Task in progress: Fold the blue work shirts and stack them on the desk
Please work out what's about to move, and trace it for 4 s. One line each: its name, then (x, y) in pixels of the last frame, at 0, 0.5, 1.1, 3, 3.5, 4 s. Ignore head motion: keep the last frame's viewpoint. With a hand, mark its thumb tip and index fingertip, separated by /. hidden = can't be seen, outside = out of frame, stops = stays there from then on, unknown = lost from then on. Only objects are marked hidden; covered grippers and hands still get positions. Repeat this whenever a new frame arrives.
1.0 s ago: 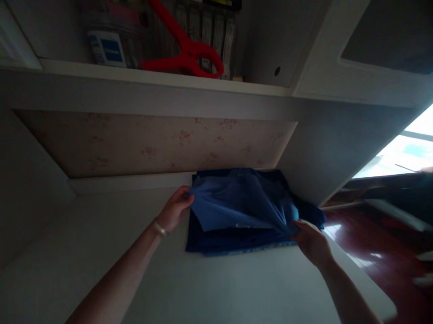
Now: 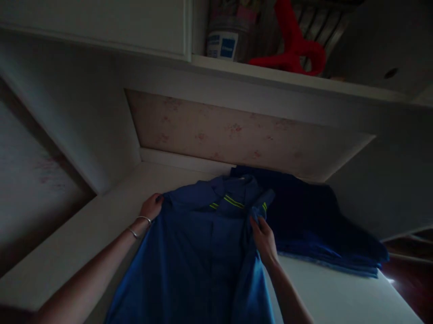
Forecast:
blue shirt with two thin yellow stripes: (203, 257) (139, 247) (139, 242) (151, 238) stops
dark blue shirt with wide reflective stripe: (308, 216) (308, 216) (308, 216) (308, 216) (303, 214) (305, 236)
left hand: (162, 196)/(163, 197) (114, 199)/(117, 189) (152, 194)/(151, 188) (244, 199)/(238, 196) (248, 197)/(245, 198) (288, 309)/(295, 318)
right hand: (251, 218)/(249, 217) (208, 222)/(209, 221) (215, 195)/(214, 193) unknown

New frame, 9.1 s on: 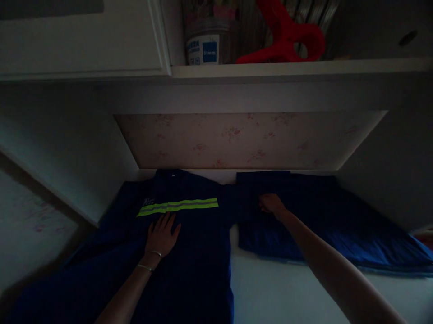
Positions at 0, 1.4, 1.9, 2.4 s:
dark blue shirt with wide reflective stripe: (173, 257) (185, 223) stops
left hand: (178, 226)/(174, 215) (177, 222)/(174, 212) (166, 230)/(177, 221) (177, 222)/(174, 212)
right hand: (257, 195)/(257, 197) (248, 179)/(243, 176) (236, 180)/(238, 177) (300, 240)/(298, 243)

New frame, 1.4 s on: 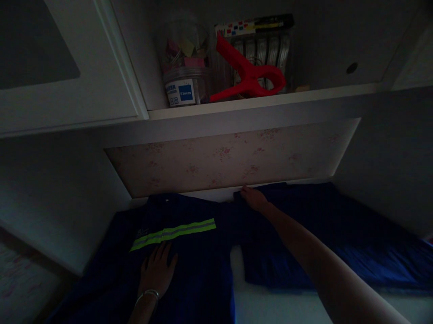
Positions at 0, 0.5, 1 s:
left hand: (173, 257)/(171, 244) (161, 269)/(174, 254) (174, 257)/(170, 244)
right hand: (246, 196)/(240, 194) (233, 198)/(235, 195) (308, 266)/(308, 270)

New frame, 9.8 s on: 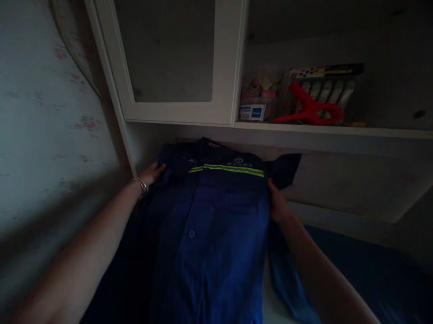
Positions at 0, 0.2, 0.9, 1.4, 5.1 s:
navy shirt with logo and yellow stripe: (206, 234) (198, 245) (189, 278) (190, 278) (279, 234)
light blue shirt with thin yellow stripe: (362, 274) (362, 274) (362, 274) (362, 274) (210, 264)
right hand: (270, 184)/(256, 186) (255, 205)/(249, 208) (246, 304)/outside outside unknown

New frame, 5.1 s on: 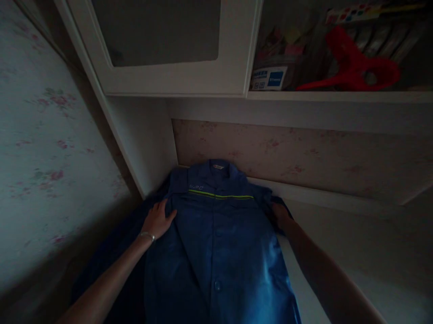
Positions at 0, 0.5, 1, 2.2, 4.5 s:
light blue shirt with thin yellow stripe: (216, 252) (217, 259) (194, 260) (215, 230) (194, 252)
left hand: (175, 207)/(166, 199) (147, 274)/(152, 269) (102, 257)/(98, 258) (254, 241)/(251, 249) unknown

